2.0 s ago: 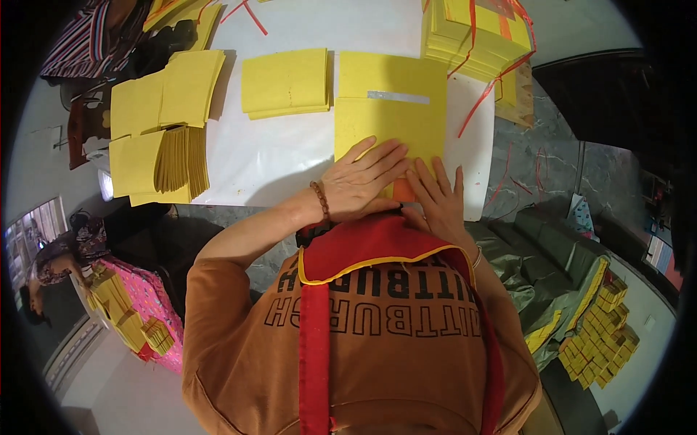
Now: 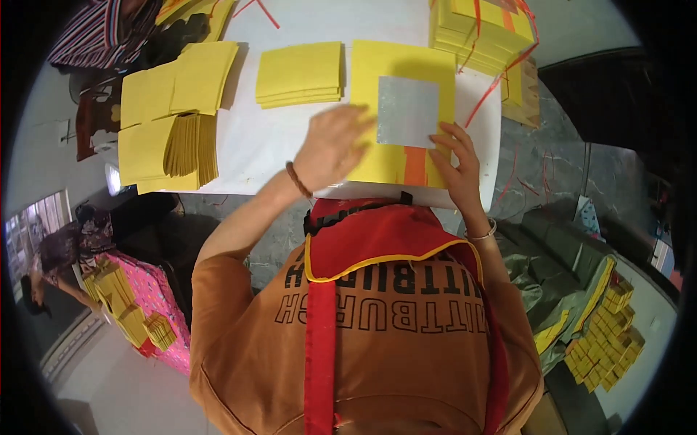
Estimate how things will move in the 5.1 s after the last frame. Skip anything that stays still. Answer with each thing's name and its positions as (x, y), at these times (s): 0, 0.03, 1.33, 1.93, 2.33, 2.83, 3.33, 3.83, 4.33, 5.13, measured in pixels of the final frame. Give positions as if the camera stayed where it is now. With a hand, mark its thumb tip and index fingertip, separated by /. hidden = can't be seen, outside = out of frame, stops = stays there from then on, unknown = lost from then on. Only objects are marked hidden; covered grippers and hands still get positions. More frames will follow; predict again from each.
yellow joss paper with silver foil: (403, 111) (403, 111) (407, 111) (407, 111) (406, 111) (407, 109) (404, 141) (402, 123) stops
left hand: (353, 141)/(365, 109) (366, 159)/(377, 127) (383, 175)/(406, 166) (376, 188)/(405, 167) (382, 157)/(390, 150) (363, 135)/(380, 114) (366, 172)/(370, 155) (368, 134)/(358, 109) (390, 137)/(402, 104) (401, 158)/(413, 122)
right hand: (434, 154)/(433, 139) (434, 154)/(433, 139) (466, 142)/(439, 139) (464, 141)/(440, 137) (455, 146)/(443, 135) (437, 150)/(446, 135) (432, 179)/(435, 168) (433, 148)/(439, 125) (434, 141)/(440, 121) (414, 184)/(419, 156)

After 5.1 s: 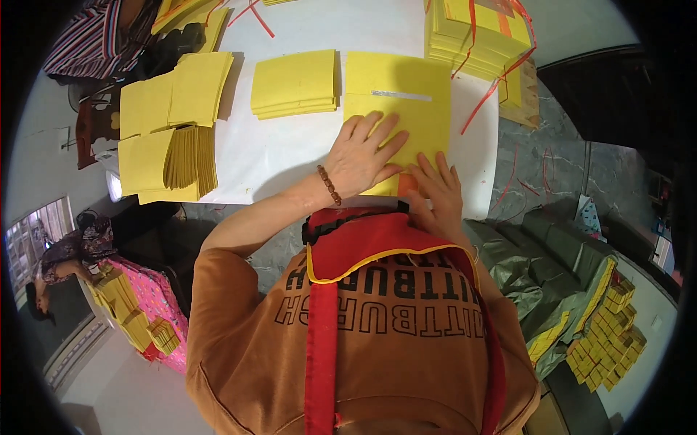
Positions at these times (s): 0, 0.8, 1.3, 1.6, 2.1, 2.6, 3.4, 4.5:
yellow joss paper with silver foil: (396, 134) (292, 79) (297, 80) (291, 77) stops
left hand: (396, 168)/(407, 132) (285, 96)/(299, 72) (290, 113)/(307, 81) (295, 112)/(309, 73) (371, 195)/(386, 173) (376, 177)/(374, 174) (372, 174)/(371, 174) (356, 163)/(372, 137)
right hand: (409, 193)/(413, 165) (464, 154)/(452, 141) (452, 154)/(443, 145) (441, 159)/(443, 146) (430, 161)/(431, 152) (442, 149)/(432, 148) (445, 146)/(434, 145) (433, 159)/(435, 146)

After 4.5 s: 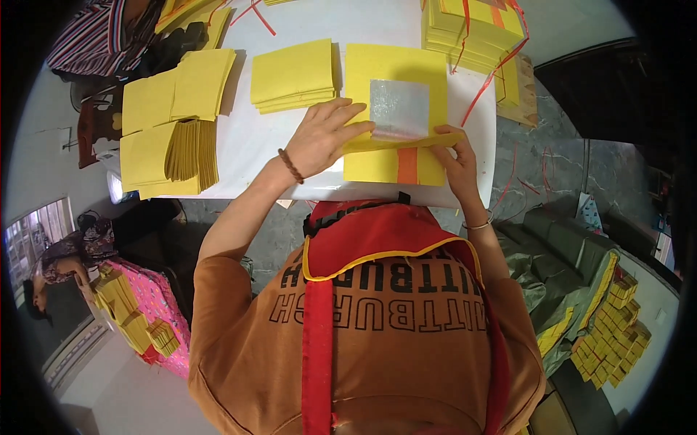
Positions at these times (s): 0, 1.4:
left hand: (357, 152)/(372, 126) (359, 112)/(343, 123)
right hand: (433, 149)/(435, 137) (428, 123)/(439, 106)

